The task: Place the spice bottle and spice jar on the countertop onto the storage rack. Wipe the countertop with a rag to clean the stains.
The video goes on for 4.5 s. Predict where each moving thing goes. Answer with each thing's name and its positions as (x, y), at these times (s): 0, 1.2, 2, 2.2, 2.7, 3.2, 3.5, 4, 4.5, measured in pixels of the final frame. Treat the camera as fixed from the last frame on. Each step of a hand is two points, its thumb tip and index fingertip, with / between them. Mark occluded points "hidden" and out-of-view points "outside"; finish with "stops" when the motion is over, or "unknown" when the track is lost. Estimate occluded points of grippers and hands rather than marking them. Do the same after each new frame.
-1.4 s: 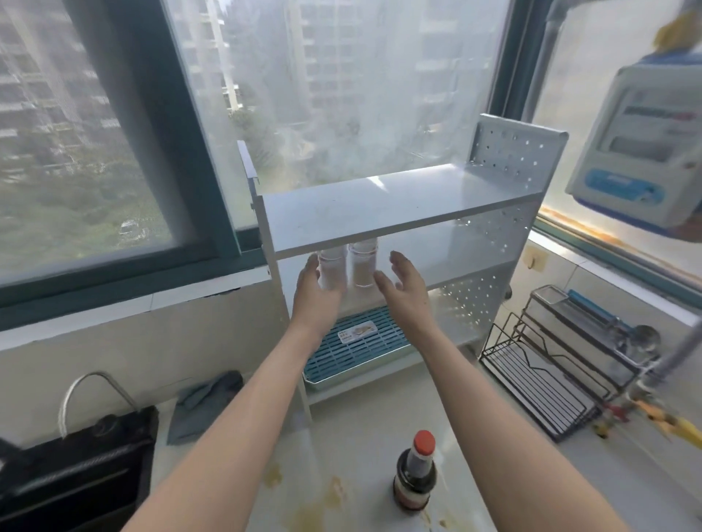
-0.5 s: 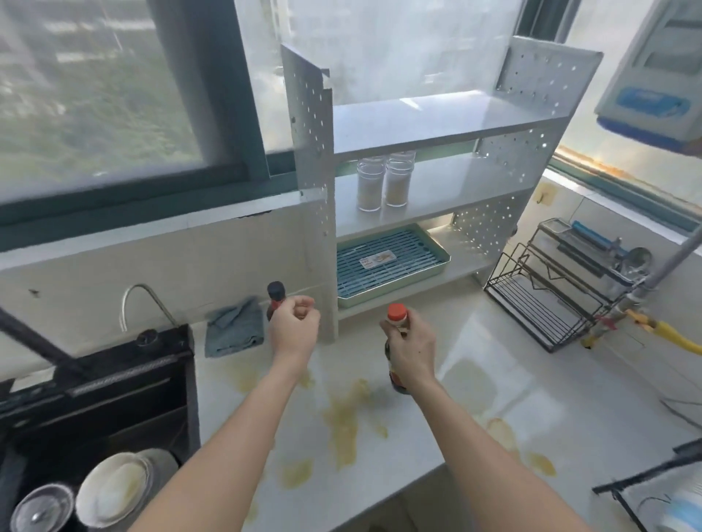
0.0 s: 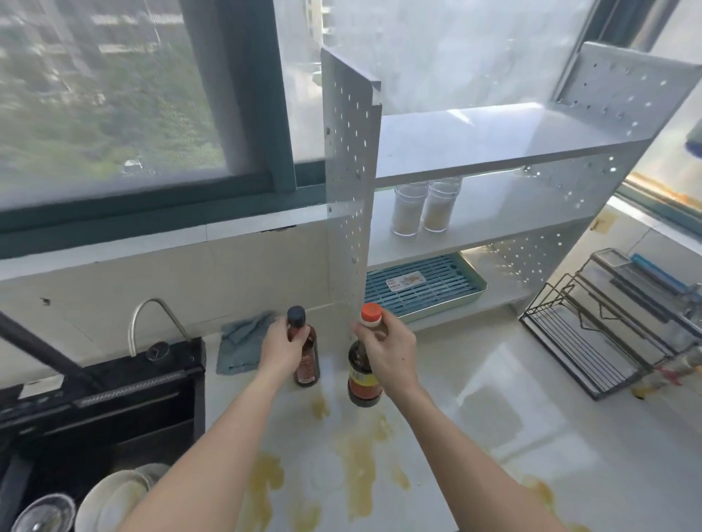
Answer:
red-capped dark sauce bottle: (365, 363) (516, 89) (432, 60) (433, 61) (436, 55) (436, 55) (436, 55) hidden hidden
black-capped amber bottle: (305, 352) (450, 69) (390, 42) (392, 42) (390, 24) (390, 24) (390, 24) hidden hidden
blue-gray rag: (242, 343) (242, 343) (242, 343) (242, 343) (242, 343) (242, 343) (242, 343) (248, 343) (215, 343)
left hand: (304, 328)/(299, 330) outside outside outside outside (165, 270)/(174, 243) (177, 369)/(185, 356) (222, 363)/(227, 352) (189, 347)/(203, 355)
right hand: (353, 325)/(358, 323) outside outside outside outside (247, 270)/(244, 252) (251, 357)/(253, 348) (261, 346)/(261, 345) (209, 334)/(219, 322)

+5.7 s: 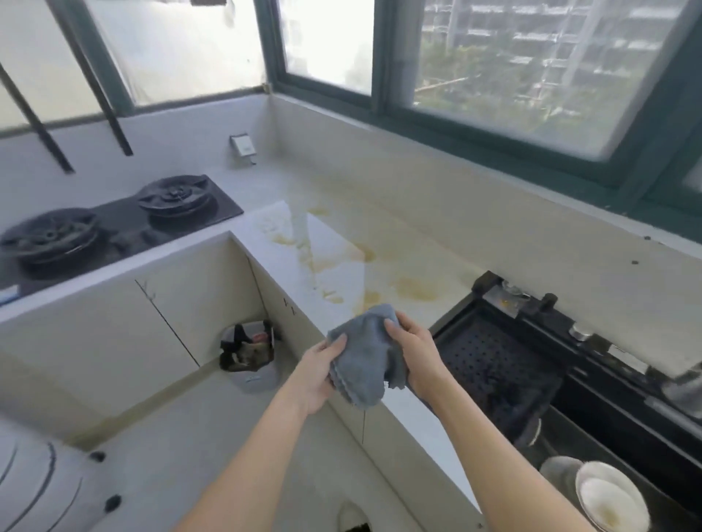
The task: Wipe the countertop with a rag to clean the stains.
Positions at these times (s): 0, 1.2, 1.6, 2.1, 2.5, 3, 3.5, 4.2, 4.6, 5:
blue-gray rag: (366, 355) (282, 252) (289, 257) (271, 230) (269, 221) (280, 212) (293, 233) (339, 211) (312, 210) (273, 237)
left hand: (347, 338)/(357, 344) (255, 232)/(258, 231) (255, 242)/(251, 234) (237, 229)/(238, 221) (237, 221)/(238, 215) (253, 209)/(256, 209) (258, 216)/(265, 214) (284, 208)/(296, 204) (263, 209)/(274, 207) (235, 217)/(247, 214)
right hand: (384, 323)/(375, 319) (289, 234)/(296, 230) (268, 246)/(280, 237) (253, 219)/(261, 211) (253, 212)/(260, 205) (264, 202)/(270, 197) (274, 220)/(285, 214) (319, 198)/(330, 195) (293, 199)/(299, 195) (250, 224)/(259, 218)

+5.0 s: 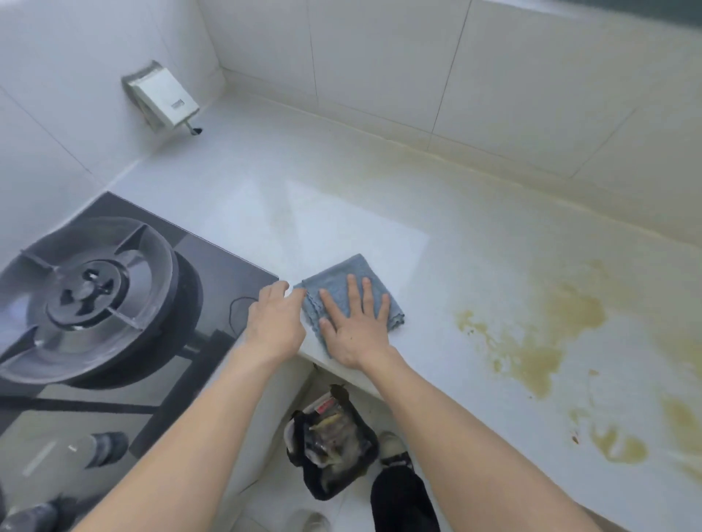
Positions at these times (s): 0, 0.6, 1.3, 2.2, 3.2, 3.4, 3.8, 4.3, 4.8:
blue-gray rag: (350, 302) (450, 351) (489, 219) (497, 343) (570, 339) (578, 292) (606, 248) (624, 306) (590, 438)
left hand: (286, 316)/(299, 291) (377, 354)/(391, 324) (436, 241)/(448, 222) (425, 334)/(448, 315) (503, 315)/(517, 291) (530, 288)/(528, 262) (565, 303)/(557, 241) (558, 315)/(559, 278) (509, 417)/(528, 384)
right hand: (323, 316)/(324, 287) (425, 351)/(437, 323) (470, 216)/(476, 201) (473, 343)/(484, 315) (545, 333)/(557, 311) (557, 288)/(567, 268) (588, 246)/(593, 230) (599, 300)/(612, 282) (562, 437)/(574, 402)

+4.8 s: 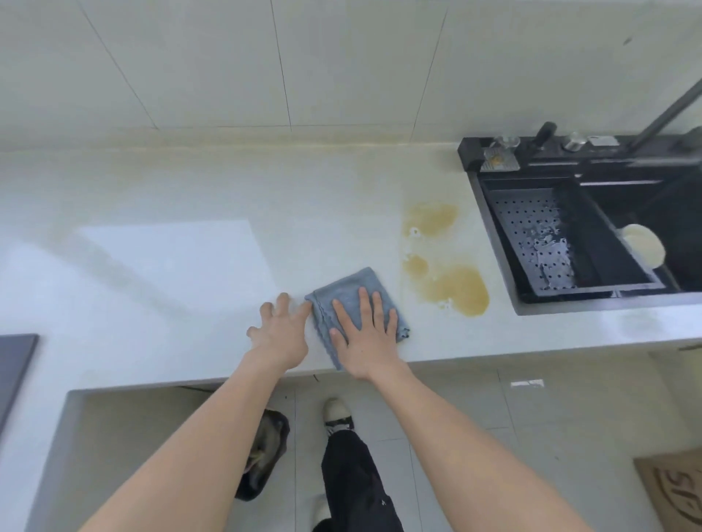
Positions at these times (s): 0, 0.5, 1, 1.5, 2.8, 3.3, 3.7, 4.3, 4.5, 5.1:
blue-gray rag: (355, 315) (398, 309) (395, 210) (410, 168) (482, 319) (563, 323) (677, 316) outside outside outside
left hand: (298, 334)/(306, 301) (333, 310)/(344, 284) (359, 231)/(354, 212) (386, 207)/(368, 182) (437, 344)/(435, 315) (524, 349)/(515, 320) (649, 344)/(636, 321) outside outside outside
right hand: (335, 326)/(339, 296) (381, 320)/(380, 292) (379, 217)/(378, 199) (399, 173)/(397, 159) (466, 336)/(462, 307) (554, 338)/(535, 309) (671, 325)/(643, 302) outside outside outside

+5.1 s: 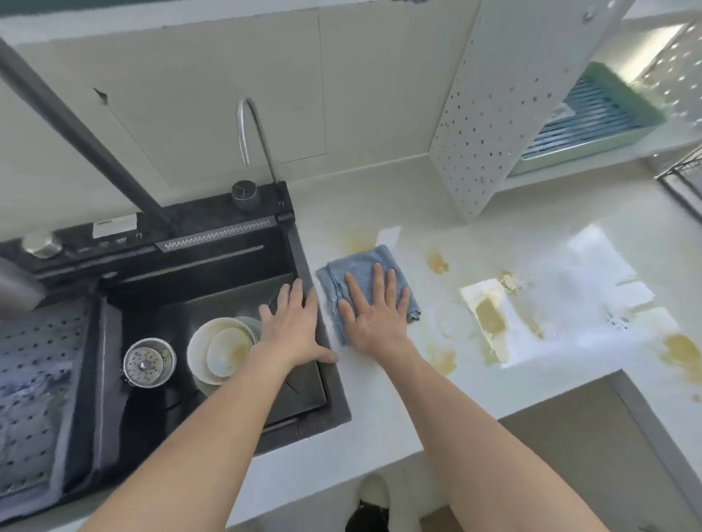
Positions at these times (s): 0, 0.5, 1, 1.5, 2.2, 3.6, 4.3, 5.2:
blue-gray rag: (366, 291) (377, 227) (409, 291) (456, 371) (495, 247) (399, 315) (376, 191) (507, 356)
left hand: (338, 356)/(309, 284) (346, 342)/(309, 268) (349, 340)/(319, 278) (378, 360)/(384, 334) (435, 274)/(452, 252) (349, 315)/(352, 290) (355, 240)/(344, 215) (452, 360)/(458, 326)
right hand: (343, 298)/(352, 271) (360, 233)/(365, 214) (389, 301)/(395, 273) (435, 381)/(443, 347) (475, 249)/(481, 230) (372, 327)/(379, 295) (363, 199)/(363, 181) (484, 357)/(498, 332)

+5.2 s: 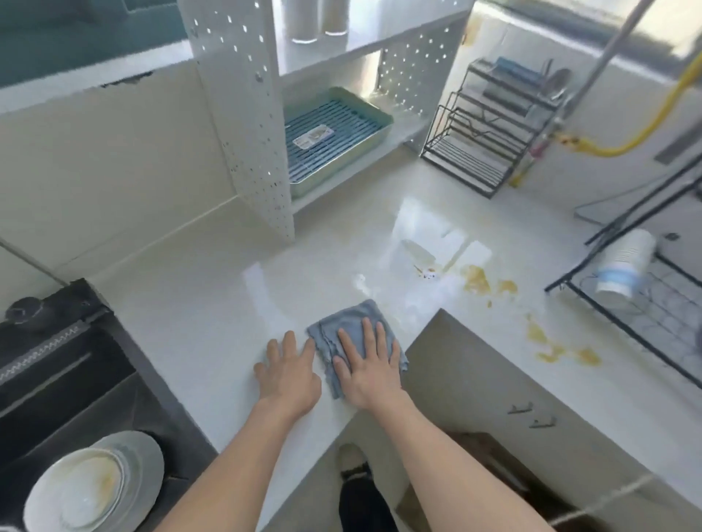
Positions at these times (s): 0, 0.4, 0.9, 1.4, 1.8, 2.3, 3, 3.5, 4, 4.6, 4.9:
blue-gray rag: (355, 343) (372, 295) (351, 216) (416, 233) (421, 279) (461, 262) (486, 298) (512, 273) (554, 340) (604, 395) (598, 396)
left hand: (311, 371)/(310, 338) (340, 319)/(336, 293) (339, 262)/(331, 244) (369, 261)/(369, 242) (391, 298)/(391, 279) (425, 293)/(416, 265) (433, 295)/(429, 268) (463, 299)/(461, 270) (483, 327)/(492, 309) (522, 360)/(536, 344) (518, 363)/(532, 348)
right hand: (337, 354)/(344, 326) (353, 299)/(360, 277) (336, 222)/(337, 209) (401, 237)/(406, 222) (403, 285)/(409, 266) (446, 262)/(454, 248) (469, 302)/(476, 285) (495, 271)/(506, 259) (536, 336)/(548, 322) (583, 385)/(604, 376) (585, 395)/(597, 378)

